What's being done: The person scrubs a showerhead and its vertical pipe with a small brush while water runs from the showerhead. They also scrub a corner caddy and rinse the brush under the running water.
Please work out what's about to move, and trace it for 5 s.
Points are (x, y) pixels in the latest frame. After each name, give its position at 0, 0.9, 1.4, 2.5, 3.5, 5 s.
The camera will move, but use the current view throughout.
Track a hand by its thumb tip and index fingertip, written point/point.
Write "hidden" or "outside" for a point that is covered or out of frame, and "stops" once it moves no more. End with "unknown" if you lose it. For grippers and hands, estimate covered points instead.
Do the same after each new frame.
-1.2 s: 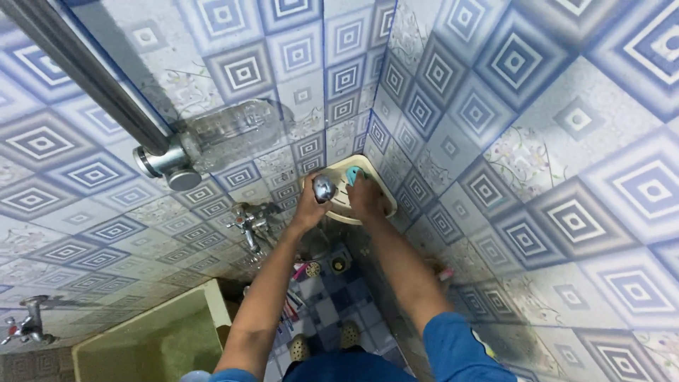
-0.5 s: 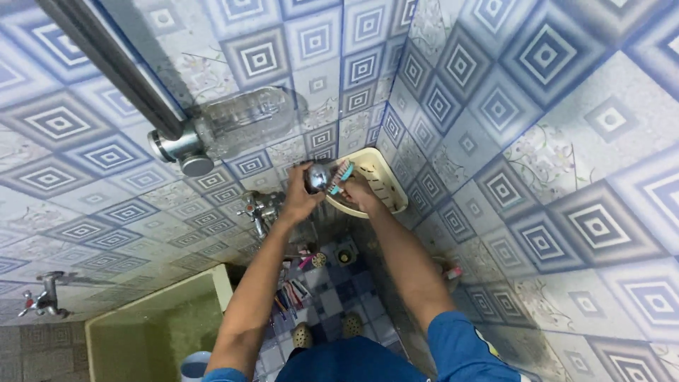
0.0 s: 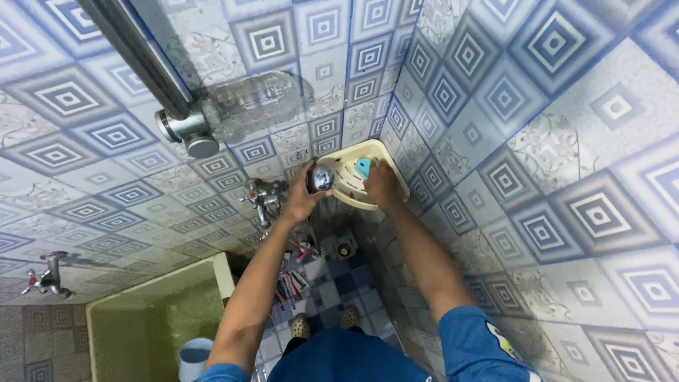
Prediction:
chrome handheld showerhead: (321, 177) (319, 190) (341, 196) (328, 198) (291, 198) (316, 212)
small turquoise scrub brush: (364, 169) (350, 181) (391, 193) (391, 181) (337, 177) (405, 221)
left hand: (331, 190)/(312, 160) (324, 205)/(317, 170) (340, 210)/(341, 179) (342, 213)/(323, 176) (303, 212)/(285, 183) (327, 221)/(308, 197)
right hand: (366, 180)/(374, 162) (355, 190)/(354, 171) (379, 192)/(409, 185) (391, 197)/(405, 181) (335, 181)/(344, 175) (390, 217)/(420, 216)

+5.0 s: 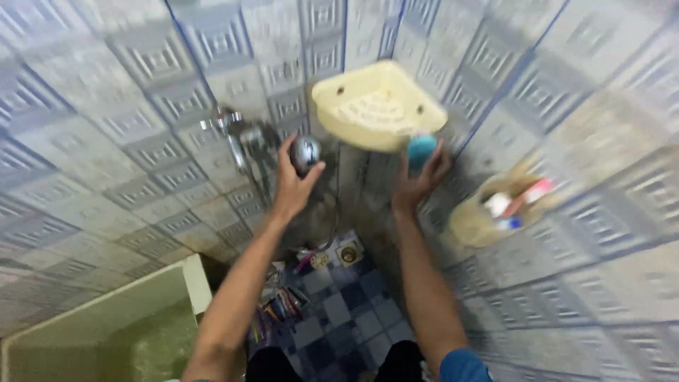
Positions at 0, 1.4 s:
chrome handheld showerhead: (306, 153) (326, 152)
small turquoise scrub brush: (421, 152) (379, 142)
left hand: (322, 162)/(293, 135) (335, 162)/(322, 138)
right hand: (401, 152)/(440, 141) (383, 144)/(384, 138)

